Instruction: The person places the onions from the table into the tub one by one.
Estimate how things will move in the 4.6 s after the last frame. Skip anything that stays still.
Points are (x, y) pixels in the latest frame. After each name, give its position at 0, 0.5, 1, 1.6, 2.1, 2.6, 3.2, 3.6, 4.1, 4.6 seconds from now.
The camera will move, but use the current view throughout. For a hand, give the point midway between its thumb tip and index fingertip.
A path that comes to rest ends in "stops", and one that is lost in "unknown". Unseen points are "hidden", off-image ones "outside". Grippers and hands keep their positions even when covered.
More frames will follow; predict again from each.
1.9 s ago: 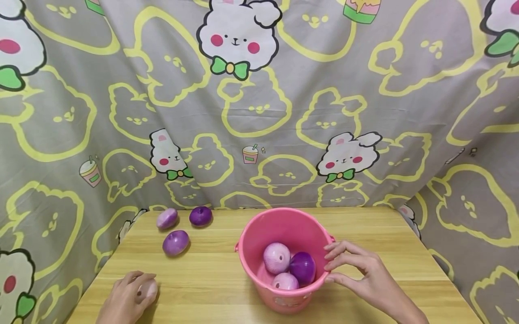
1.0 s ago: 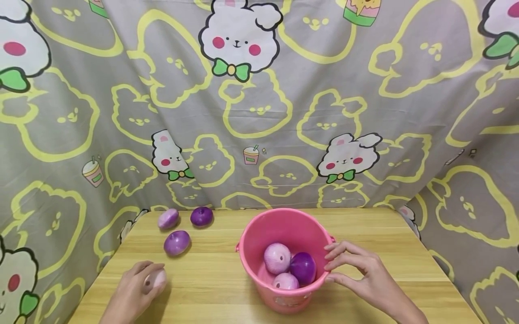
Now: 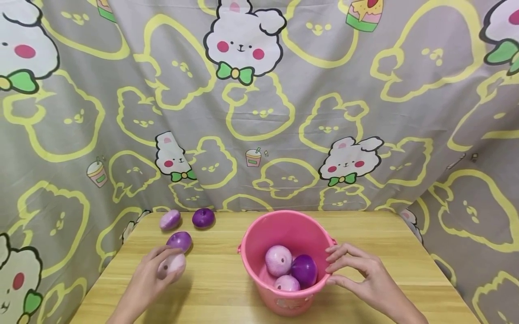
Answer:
pale purple and white onion: (171, 265) (174, 259) (181, 252) (186, 246) (188, 239) (192, 231) (194, 225) (197, 220) stops
left hand: (180, 263) (182, 257) (187, 249) (193, 243) (195, 237) (200, 231) (203, 224) (205, 221) stops

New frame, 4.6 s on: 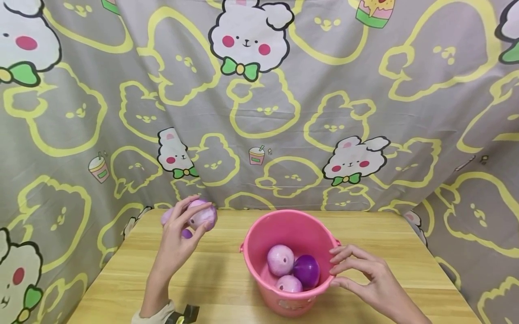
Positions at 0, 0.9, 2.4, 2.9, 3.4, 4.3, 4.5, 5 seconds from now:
pale purple and white onion: (201, 215) (203, 214) (209, 215) (214, 215) (219, 217) (226, 219) (227, 220) (233, 221)
left hand: (209, 217) (209, 216) (214, 221) (219, 223) (222, 224) (229, 226) (231, 227) (237, 228)

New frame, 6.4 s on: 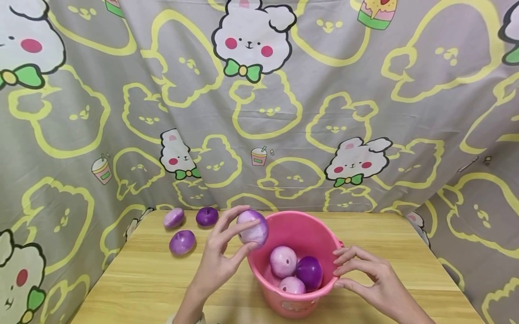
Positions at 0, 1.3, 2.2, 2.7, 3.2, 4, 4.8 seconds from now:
pale purple and white onion: (252, 229) (263, 233) (270, 240) (271, 269) stops
left hand: (258, 236) (269, 240) (277, 248) (273, 243) (255, 231) (229, 217) (223, 217)

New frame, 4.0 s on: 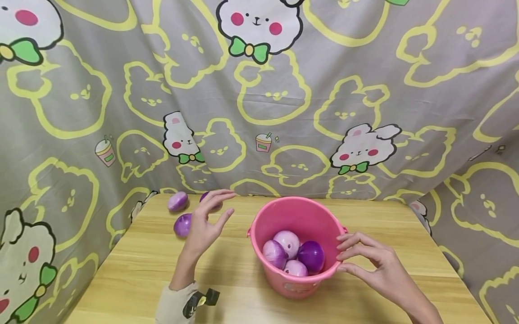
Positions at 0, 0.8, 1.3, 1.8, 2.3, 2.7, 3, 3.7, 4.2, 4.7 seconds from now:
left hand: (234, 204) (228, 204) (226, 204) (226, 206) (225, 207) (224, 207) (221, 208) (216, 211) (209, 212) (203, 215)

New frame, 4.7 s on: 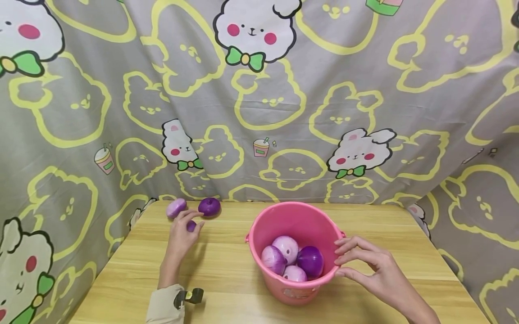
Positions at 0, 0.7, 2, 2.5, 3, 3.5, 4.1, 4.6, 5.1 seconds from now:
medium purple onion: (187, 229) (186, 230) (184, 230) (184, 231) (184, 229) (184, 225) (183, 223) (181, 220) (180, 218)
left hand: (201, 221) (196, 224) (189, 227) (189, 227) (190, 225) (190, 222) (188, 218) (187, 216) (187, 214)

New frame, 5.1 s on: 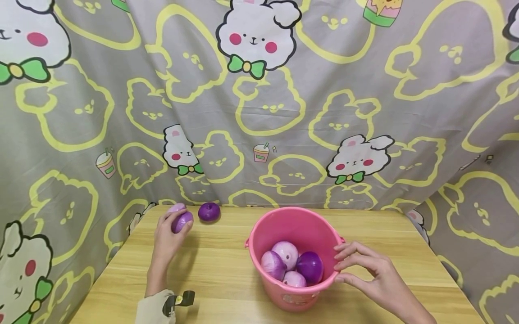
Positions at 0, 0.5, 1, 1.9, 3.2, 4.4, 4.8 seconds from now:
medium purple onion: (181, 221) (180, 220) (179, 218) (178, 214) (178, 211) stops

